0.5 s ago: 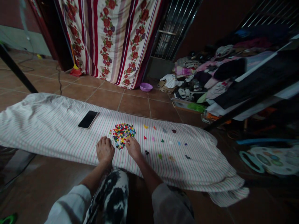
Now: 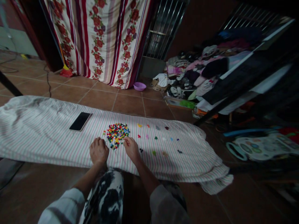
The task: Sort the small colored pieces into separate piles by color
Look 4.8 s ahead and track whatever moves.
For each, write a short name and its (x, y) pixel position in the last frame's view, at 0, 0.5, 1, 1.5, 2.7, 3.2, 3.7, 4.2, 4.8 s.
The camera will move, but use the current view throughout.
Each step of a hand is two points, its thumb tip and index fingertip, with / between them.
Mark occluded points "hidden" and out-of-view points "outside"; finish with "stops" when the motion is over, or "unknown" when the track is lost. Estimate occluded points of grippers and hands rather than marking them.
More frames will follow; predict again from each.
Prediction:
small white piece: (123, 141) (143, 140) (165, 140) (166, 140) hidden hidden hidden hidden hidden
small white piece: hidden hidden hidden hidden hidden (120, 141) (121, 141) (141, 138) (166, 142)
right hand: (126, 142)/(123, 140) (145, 143)/(142, 141) (166, 144)/(163, 141) (168, 143)/(165, 140) (125, 145)/(122, 142) (121, 144)/(118, 141) (123, 142)/(121, 140) (142, 141)/(140, 139) (168, 144)/(167, 142)

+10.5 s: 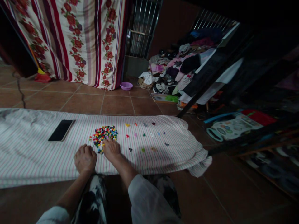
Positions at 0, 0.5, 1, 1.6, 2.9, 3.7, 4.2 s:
small yellow piece: hidden (107, 140) (122, 129) (129, 126) hidden hidden hidden
right hand: (104, 145)/(103, 143) (109, 140)/(107, 139) (123, 131)/(121, 130) (131, 127)/(129, 126) (109, 138)/(107, 137) (107, 136)/(106, 136) (105, 134)/(106, 134)

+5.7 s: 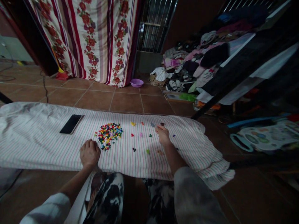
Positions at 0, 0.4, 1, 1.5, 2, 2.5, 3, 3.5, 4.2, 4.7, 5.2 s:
small gray piece: hidden hidden hidden hidden hidden hidden hidden (103, 133) (116, 135) (143, 132) (155, 125)
left hand: (95, 145)/(96, 143) (95, 145)/(95, 143) (95, 145)/(95, 143) (95, 145)/(95, 143) (95, 145)/(95, 143) (95, 145)/(95, 143) (95, 145)/(95, 143) (95, 145)/(95, 143) (96, 144)/(96, 143) (96, 141)/(95, 138) (97, 141)/(96, 137)
right hand: (154, 127)/(155, 126) (155, 126)/(154, 125) (155, 127)/(154, 124) (153, 124)/(151, 122) (112, 133)/(110, 133) (105, 134)/(104, 134) (104, 133)/(104, 134) (103, 134)/(105, 132) (115, 137)/(118, 135) (143, 132)/(144, 131) (155, 125)/(155, 124)

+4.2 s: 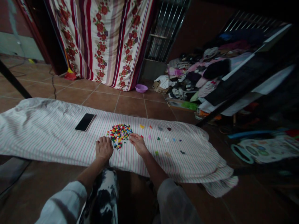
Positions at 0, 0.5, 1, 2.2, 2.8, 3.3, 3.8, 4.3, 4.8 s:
small gray piece: (129, 136) (154, 134) (163, 129) (161, 128) (160, 127) hidden hidden hidden hidden
left hand: (110, 142)/(109, 142) (110, 140)/(108, 137) (110, 140)/(108, 136) (112, 140)/(111, 136) stops
right hand: (129, 137)/(130, 136) (154, 134)/(154, 134) (163, 129)/(162, 128) (162, 130)/(159, 126) (161, 130)/(157, 126) (163, 130)/(159, 125) (146, 127)/(143, 125) (122, 136)/(117, 135) (118, 133)/(114, 133)

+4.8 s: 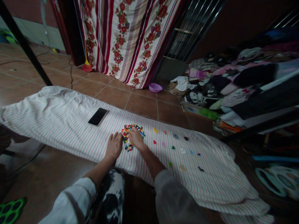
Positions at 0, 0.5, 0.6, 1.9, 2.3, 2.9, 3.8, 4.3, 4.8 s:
small dark gray piece: hidden hidden hidden (128, 137) (135, 145) (162, 151) (204, 170) (205, 172) (205, 172)
right hand: (130, 134)/(125, 133) (132, 133)/(129, 133) (131, 134)/(128, 134) (129, 138)/(129, 138) (134, 147)/(135, 145) (161, 153)/(161, 152) (204, 173)/(202, 170) (207, 177)/(203, 170) (170, 171)/(165, 166)

